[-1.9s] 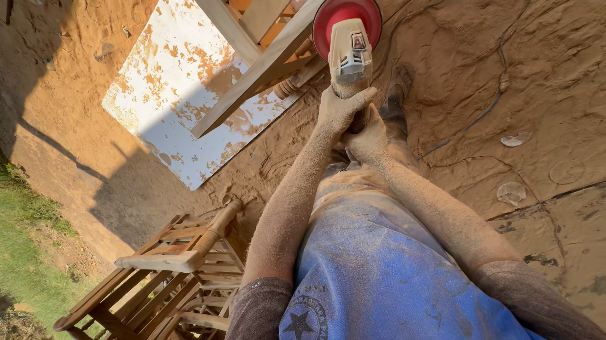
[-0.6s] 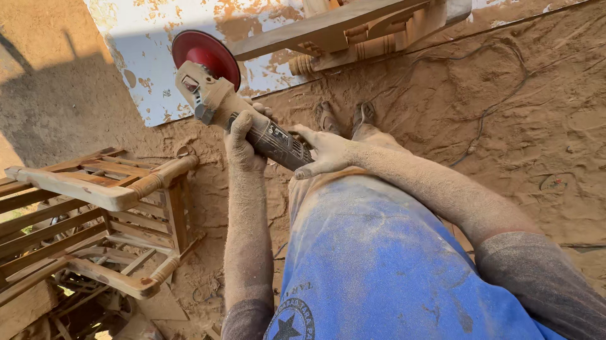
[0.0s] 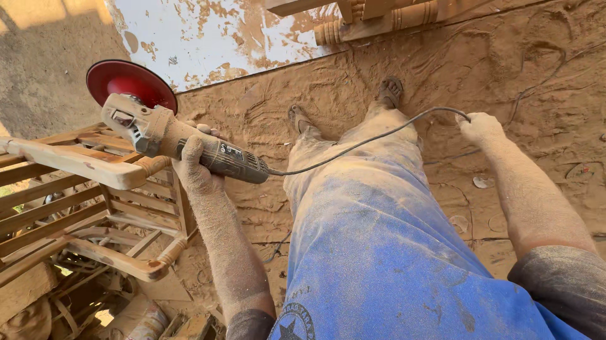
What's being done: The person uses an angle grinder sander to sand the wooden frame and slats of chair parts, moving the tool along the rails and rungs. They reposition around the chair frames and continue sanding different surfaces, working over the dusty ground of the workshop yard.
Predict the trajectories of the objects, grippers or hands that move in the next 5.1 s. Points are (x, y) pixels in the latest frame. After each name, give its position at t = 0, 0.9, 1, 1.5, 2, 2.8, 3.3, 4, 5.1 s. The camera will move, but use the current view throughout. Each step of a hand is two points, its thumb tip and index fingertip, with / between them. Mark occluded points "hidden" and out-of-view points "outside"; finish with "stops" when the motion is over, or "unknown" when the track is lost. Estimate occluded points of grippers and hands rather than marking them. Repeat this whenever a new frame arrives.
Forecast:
angle grinder with red sanding disc: (159, 130) (326, 95) (327, 88) (332, 79) (334, 79) (343, 72) (355, 70) (379, 85) (341, 68)
black power cord: (417, 116) (429, 136) stops
left hand: (200, 141)/(192, 126) (339, 110)/(335, 109) (340, 102)/(338, 103) unknown
right hand: (450, 116)/(457, 125) (333, 139)/(345, 115) (326, 132)/(347, 105) (320, 86)/(336, 76) (320, 86)/(342, 70) (333, 93)/(353, 73) (345, 92)/(365, 72) (362, 93)/(385, 79) (333, 95)/(355, 75)

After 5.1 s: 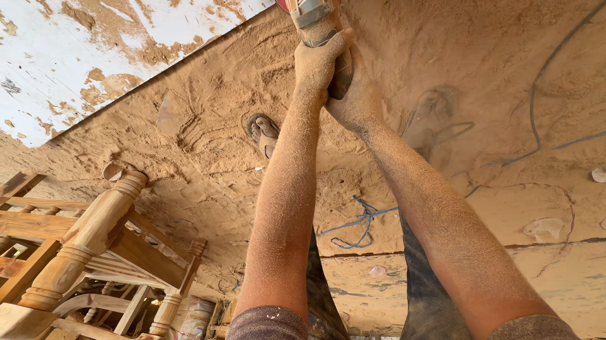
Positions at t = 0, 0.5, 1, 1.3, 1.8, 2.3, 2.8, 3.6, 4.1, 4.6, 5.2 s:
angle grinder with red sanding disc: (316, 21) (289, 32) (390, 4) (396, 10) (346, 28) (411, 10) (403, 4) (323, 27) (310, 19) outside (308, 35)
left hand: (353, 23)/(344, 24) (329, 44)/(329, 50) outside (439, 4)/(407, 6) (381, 48)/(360, 43) (428, 31)/(390, 15) (434, 18)/(395, 11) (361, 45)/(341, 40) (351, 35)/(343, 37) (443, 8)/(407, 8) (345, 62)/(325, 57)
right hand: (313, 87)/(353, 27) (308, 105)/(332, 51) (367, 69)/(409, 25) (370, 72)/(411, 36) (327, 101)/(368, 53) (364, 76)/(387, 44) (357, 69)/(393, 29) (314, 99)/(355, 46) (313, 97)/(350, 40) (361, 75)/(418, 22) (296, 112)/(335, 59)

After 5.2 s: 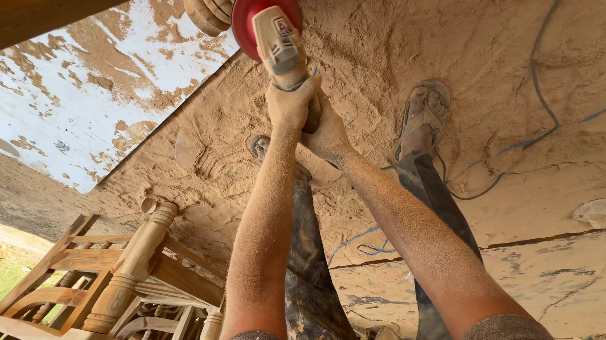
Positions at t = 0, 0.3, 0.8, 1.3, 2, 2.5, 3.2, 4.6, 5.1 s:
angle grinder with red sanding disc: (281, 55) (355, 31) (302, 48) (260, 86) (257, 83) (191, 197) outside hidden outside
left hand: (321, 73)/(303, 70) (361, 50)/(337, 30) (310, 75)/(285, 55) (279, 116)/(255, 104) (282, 112)/(267, 105) (232, 217)/(232, 204) outside unknown
right hand: (284, 127)/(313, 71) (289, 80)/(321, 37) (246, 101)/(266, 72) (228, 133)/(240, 112) (234, 148)/(255, 113) (229, 265)/(250, 217) outside unknown

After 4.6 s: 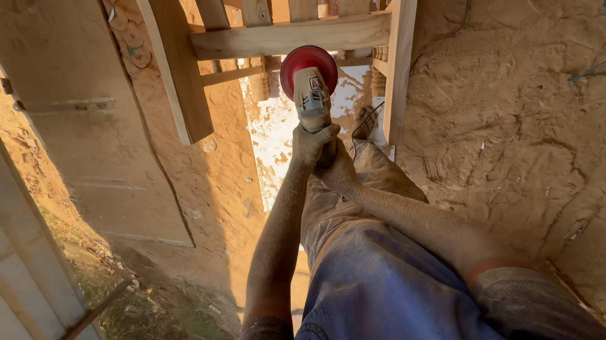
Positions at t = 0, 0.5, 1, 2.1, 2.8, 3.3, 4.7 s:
angle grinder with red sanding disc: (312, 100) (350, 74) (356, 76) (304, 82) (316, 87) (353, 88) (259, 80)
left hand: (335, 129)/(327, 125) (359, 100)/(350, 94) (364, 104)/(351, 94) (324, 107)/(319, 105) (333, 112)/(326, 107) (359, 117)/(349, 107) (282, 93)/(284, 95)
right hand: (307, 167)/(324, 140) (316, 122)/(339, 108) (320, 120)/(340, 108) (294, 132)/(312, 116) (301, 133)/(321, 114) (316, 126)/(335, 115) (271, 125)/(284, 100)

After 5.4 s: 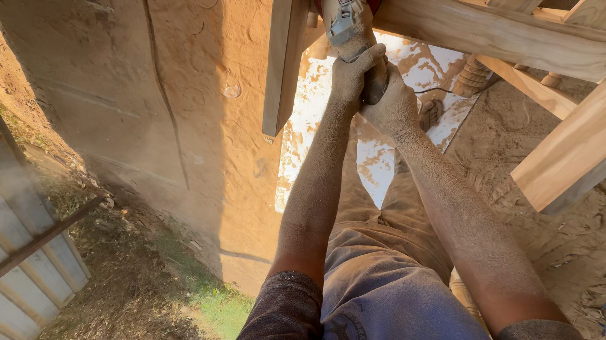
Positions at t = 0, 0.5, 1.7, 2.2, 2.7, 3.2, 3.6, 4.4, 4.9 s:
angle grinder with red sanding disc: (350, 30) (342, 57) (348, 45) (431, 75) (345, 65) (443, 96) (483, 109) (471, 101) (444, 87)
left hand: (379, 50)/(377, 53) (375, 77)/(372, 77) (381, 64)/(378, 67) (453, 112)/(440, 104) (380, 89)/(374, 87) (461, 132)/(451, 120) (480, 150)/(469, 129) (472, 142)/(458, 125) (455, 130)/(438, 119)
right hand: (354, 101)/(383, 62) (358, 120)/(381, 84) (360, 112)/(383, 77) (402, 140)/(426, 113) (362, 129)/(382, 94) (412, 156)/(440, 131) (418, 154)/(437, 140) (411, 150)/(433, 135) (397, 148)/(417, 131)

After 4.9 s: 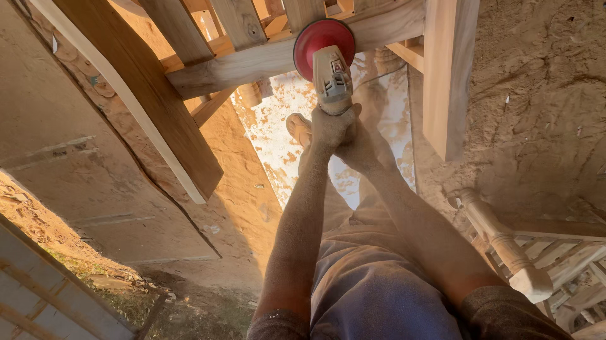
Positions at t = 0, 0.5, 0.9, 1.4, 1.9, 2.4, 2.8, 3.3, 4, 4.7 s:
angle grinder with red sanding disc: (331, 79) (274, 108) (215, 102) (111, 63) outside outside outside outside outside outside
black power cord: (362, 82) (362, 82) (362, 82) (385, 146) (370, 154) (424, 73) stops
left hand: (359, 109)/(347, 105) (315, 139)/(309, 126) (265, 141)/(264, 120) (196, 121)/(190, 68) (226, 36)/(229, 11) outside outside outside outside outside
right hand: (325, 147)/(336, 124) (299, 176)/(314, 134) (266, 191)/(281, 128) (405, 174)/(409, 181) (390, 204)/(392, 194) (239, 41)/outside outside outside outside outside

